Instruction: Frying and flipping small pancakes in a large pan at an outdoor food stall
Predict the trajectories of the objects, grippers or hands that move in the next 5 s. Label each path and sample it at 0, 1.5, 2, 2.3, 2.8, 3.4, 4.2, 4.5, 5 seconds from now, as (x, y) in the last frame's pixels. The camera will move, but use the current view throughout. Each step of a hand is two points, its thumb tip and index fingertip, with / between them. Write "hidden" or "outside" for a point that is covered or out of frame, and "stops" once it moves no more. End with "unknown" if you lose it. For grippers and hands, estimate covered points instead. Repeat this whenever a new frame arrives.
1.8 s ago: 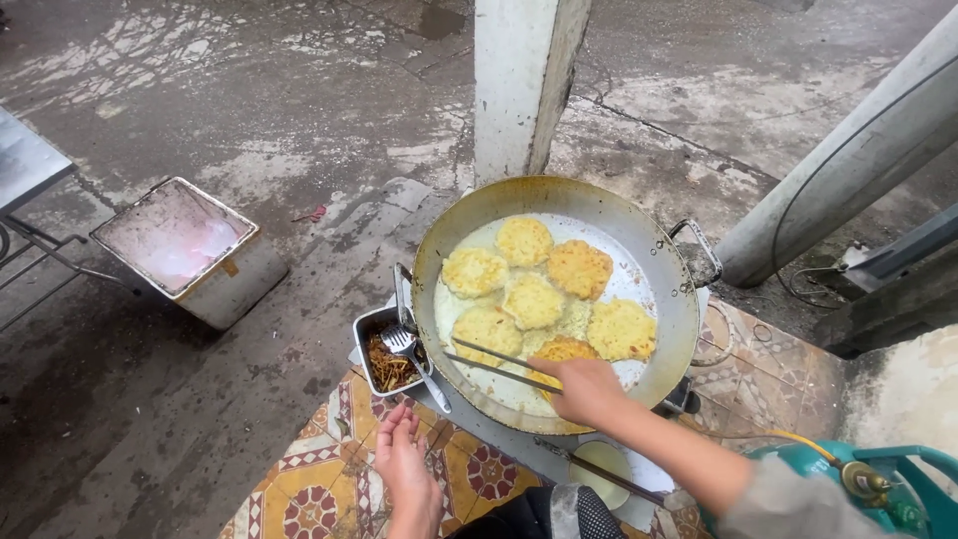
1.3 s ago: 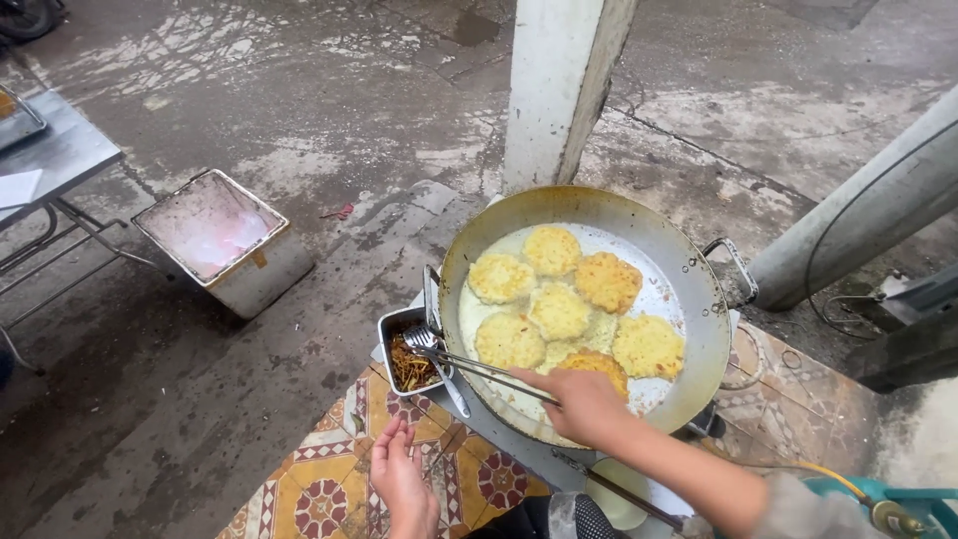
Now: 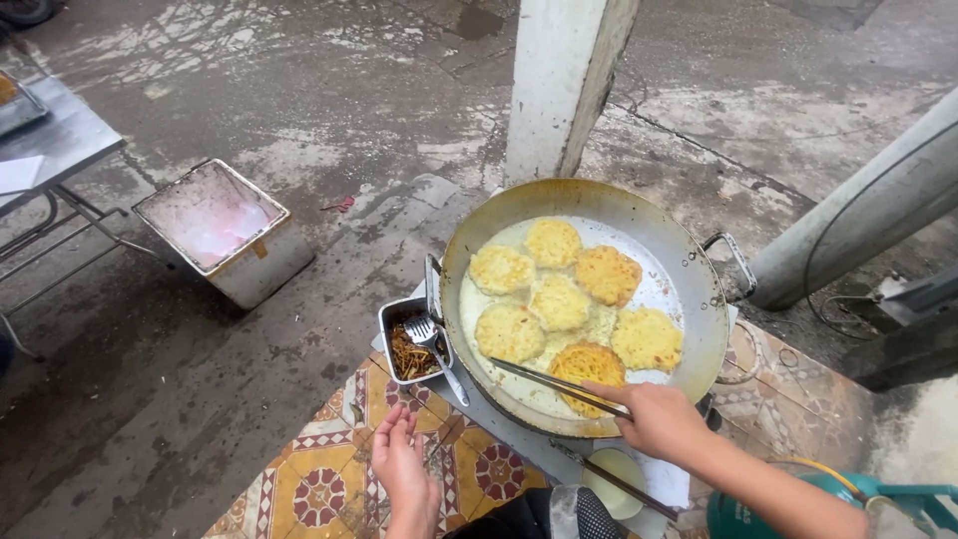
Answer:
metal tongs: (561, 388) (578, 303) (577, 289) (552, 314) (541, 309) (647, 277) (639, 314) (688, 314) (673, 331)
pale yellow pancake with jagged edge: (500, 268) (500, 268) (495, 274) (497, 268) (490, 293) stops
left hand: (403, 424)/(399, 410) (386, 450)/(385, 441) (383, 451)/(383, 439) (396, 442)/(397, 431) (390, 442)/(392, 435) (382, 447)/(385, 435) (418, 416)/(418, 400) (413, 416)/(413, 401) (434, 414)/(434, 399)
right hand: (625, 415)/(584, 382) (595, 323)/(587, 299) (604, 312)/(592, 287) (584, 337)/(547, 303) (577, 339)/(550, 309) (667, 306)/(659, 279) (680, 347)/(647, 311) (696, 342)/(696, 315) (719, 370)/(690, 327)

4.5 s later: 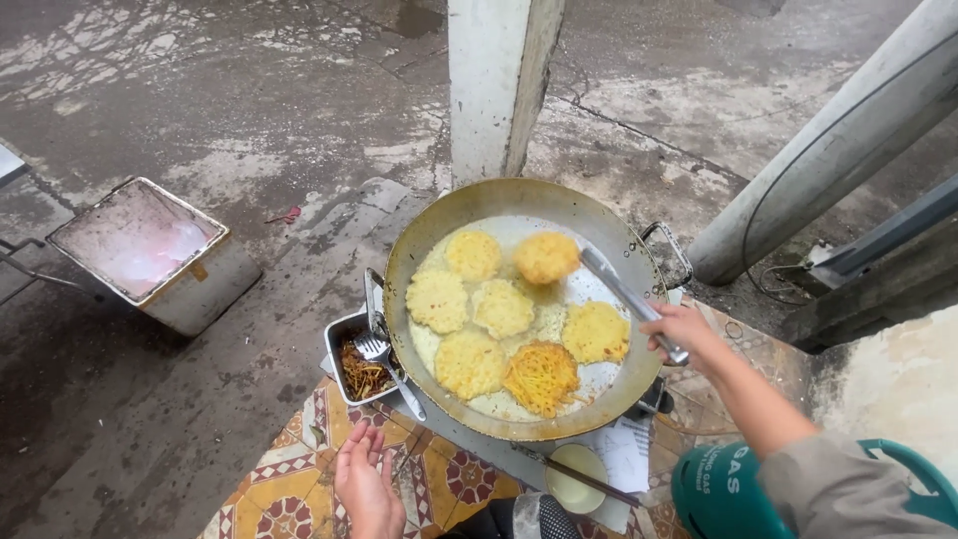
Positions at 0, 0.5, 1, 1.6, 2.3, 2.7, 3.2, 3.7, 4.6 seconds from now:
metal tongs: (633, 305) (619, 324) (636, 355) (604, 353) (655, 341) (617, 324) (562, 329) (623, 382) (616, 408)
yellow pancake with brown flecks: (596, 332) (596, 332) (585, 309) (586, 310) (570, 315) (581, 315) stops
left hand: (362, 442)/(362, 426) (384, 437)/(384, 420) (412, 423)/(412, 407) (407, 419)/(406, 403) (403, 419)/(403, 402) (399, 425)/(397, 409) (413, 447)/(411, 433) (431, 429)/(429, 414) (439, 414)/(436, 401)
right hand: (642, 332)/(640, 305) (665, 359)/(635, 318) (696, 391)/(653, 351) (642, 391)/(614, 349) (679, 387)/(680, 346) (668, 360)/(631, 320) (613, 356)/(576, 324) (697, 397)/(639, 370) (679, 443)/(640, 401)

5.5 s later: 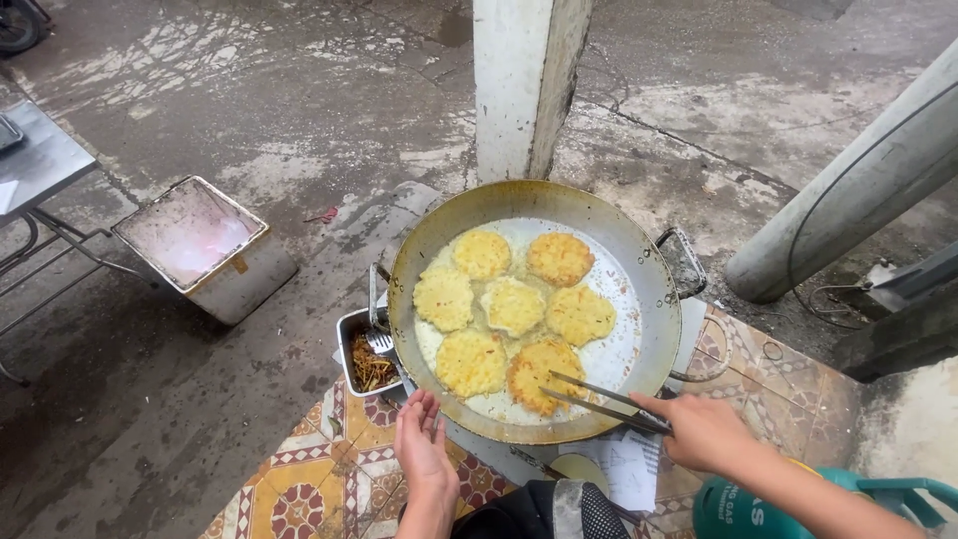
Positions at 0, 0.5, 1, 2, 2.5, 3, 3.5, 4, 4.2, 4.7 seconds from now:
metal tongs: (611, 404) (553, 390) (489, 320) (533, 261) (590, 267) (542, 268) (486, 315) (505, 294) (492, 314) (576, 325)
pale yellow pancake with jagged edge: (443, 298) (443, 298) (443, 298) (443, 298) (443, 298) (443, 298) (446, 290) (458, 262) (457, 270) (457, 270)
golden-brown pancake: (560, 259) (560, 259) (560, 259) (560, 259) (565, 255) (580, 262) stops
large pale yellow pancake: (472, 362) (484, 367) (488, 377) stops
left hand: (418, 407)/(420, 393) (417, 413)/(419, 398) (390, 424)/(396, 409) (363, 424)/(375, 415) (383, 409)/(391, 396) (394, 415)/(402, 399) (394, 420)/(401, 403) (387, 421)/(397, 403) (407, 413)/(414, 397) (415, 409)/(423, 394)
right hand: (680, 432)/(629, 392) (620, 411)/(571, 381) (544, 344)/(506, 316) (561, 291)/(544, 262) (622, 299)/(604, 269) (570, 296)/(552, 269) (536, 335)/(500, 307) (541, 324)/(525, 292) (536, 345)/(510, 312) (610, 361)/(599, 324)

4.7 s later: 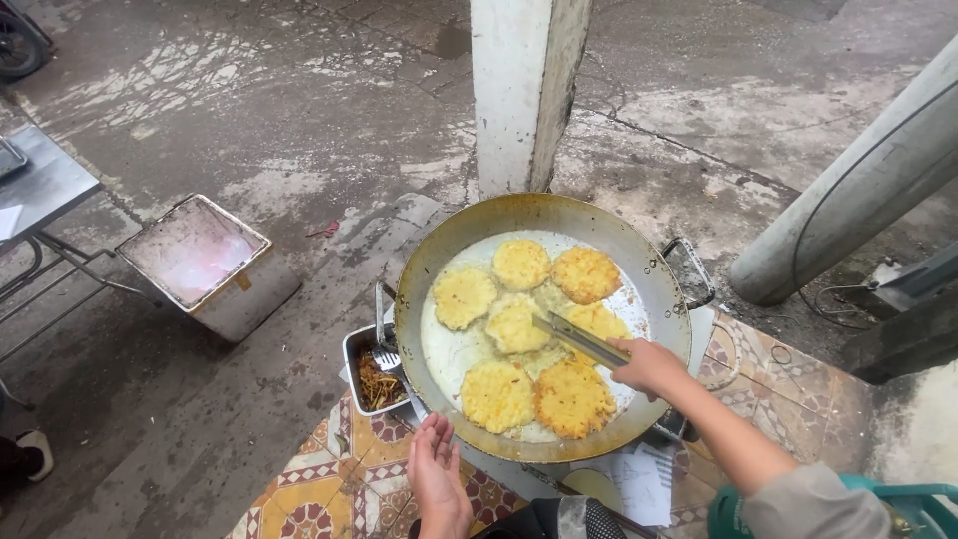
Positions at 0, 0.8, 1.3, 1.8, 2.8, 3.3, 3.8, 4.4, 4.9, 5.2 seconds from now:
metal tongs: (584, 341) (544, 411) (528, 387) (560, 400) (582, 440) (630, 407) (639, 437) (666, 372) (674, 362) (635, 377)
yellow pancake with brown flecks: (597, 329) (597, 329) (597, 329) (597, 329) (597, 329) (597, 329) (597, 329) (586, 346) (587, 357) (570, 367)
orange lattice-textured pancake: (573, 397) (573, 397) (573, 397) (573, 397) (520, 394) (523, 389) (513, 401) stops
large pale yellow pancake: (497, 395) (462, 364) (456, 353) stops
left hand: (427, 433)/(434, 416) (419, 438)/(423, 422) (417, 442)/(421, 424) (426, 441)/(426, 426) (429, 450)/(427, 437) (430, 452)/(428, 436) (432, 452)/(431, 435) (428, 453)/(429, 436) (431, 455)/(433, 438) (424, 459)/(424, 442)
right hand: (620, 377)/(607, 339) (617, 436)/(556, 401) (590, 398)/(531, 384) (581, 431)/(567, 388) (671, 468)/(597, 436) (692, 462)/(659, 402) (688, 489)/(669, 431) (732, 423)/(690, 370) (712, 411)/(703, 360) (692, 422)/(658, 372)

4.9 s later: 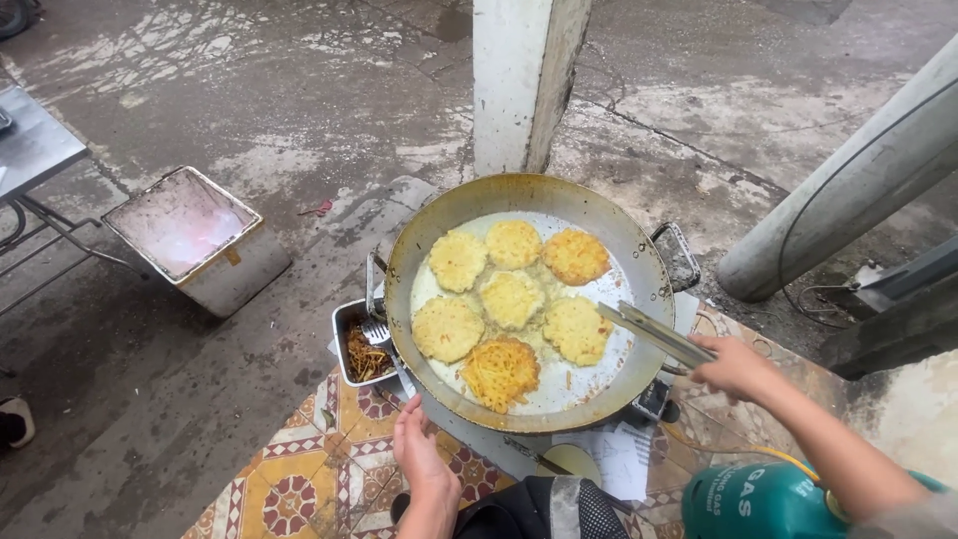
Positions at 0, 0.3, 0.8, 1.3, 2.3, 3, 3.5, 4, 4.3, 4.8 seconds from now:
metal tongs: (660, 335) (623, 348) (619, 372) (620, 375) (625, 339) (622, 294) (573, 255) (538, 259) (507, 266) (527, 286)
pale yellow pancake with jagged edge: (457, 260) (457, 260) (457, 260) (457, 260) (457, 260) (457, 260) (457, 260) (457, 260) (480, 253) (479, 259)
small round yellow pancake: (512, 244) (512, 244) (512, 244) (512, 244) (512, 244) (512, 244) (536, 243) (548, 254) stops
golden-brown pancake: (575, 256) (575, 256) (575, 256) (575, 256) (575, 256) (589, 286) (598, 295) stops
yellow pancake with brown flecks: (576, 329) (560, 337) (561, 331) (561, 331) (560, 333) (573, 354) stops
left hand: (420, 415)/(422, 400) (413, 419)/(413, 403) (417, 415)/(416, 399) (415, 413)/(415, 398) (414, 412)/(418, 395) (405, 421)/(407, 406) (391, 430)/(396, 422) (391, 429)/(396, 417) (391, 427)/(393, 415) (405, 419)/(406, 411)
right hand: (694, 382)/(688, 334) (675, 390)/(645, 344) (696, 398)/(638, 367) (691, 392)/(638, 373) (680, 369)/(640, 338) (668, 317)/(636, 296) (607, 278)/(582, 259) (572, 290)/(547, 257) (546, 292)/(521, 265) (572, 319)/(547, 285)

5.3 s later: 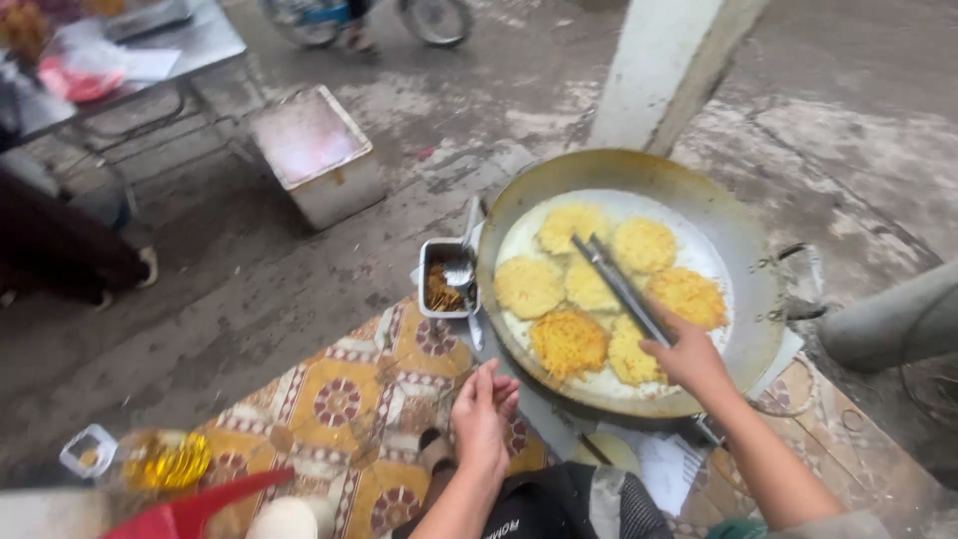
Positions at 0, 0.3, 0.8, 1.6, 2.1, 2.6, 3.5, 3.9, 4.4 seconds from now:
metal tongs: (624, 292) (651, 322) (646, 414) (667, 389) (633, 341) (432, 260) (117, 68) (119, 60) (88, 23)
left hand: (484, 371)/(494, 362) (491, 411)/(487, 396) outside/(494, 513) (572, 493)/(574, 471) (521, 471)/(523, 451) (370, 372)/(369, 356) (70, 160)/(58, 150) (47, 106)/(51, 100) (107, 86)/(111, 81)
right hand: (640, 342)/(650, 300) (669, 338)/(662, 353) (647, 464)/(641, 442) (701, 441)/(687, 387) (655, 400)/(659, 351) (442, 300)/(444, 302) (140, 80)/(148, 62) (133, 75)/(136, 57) (108, 42)/(99, 18)

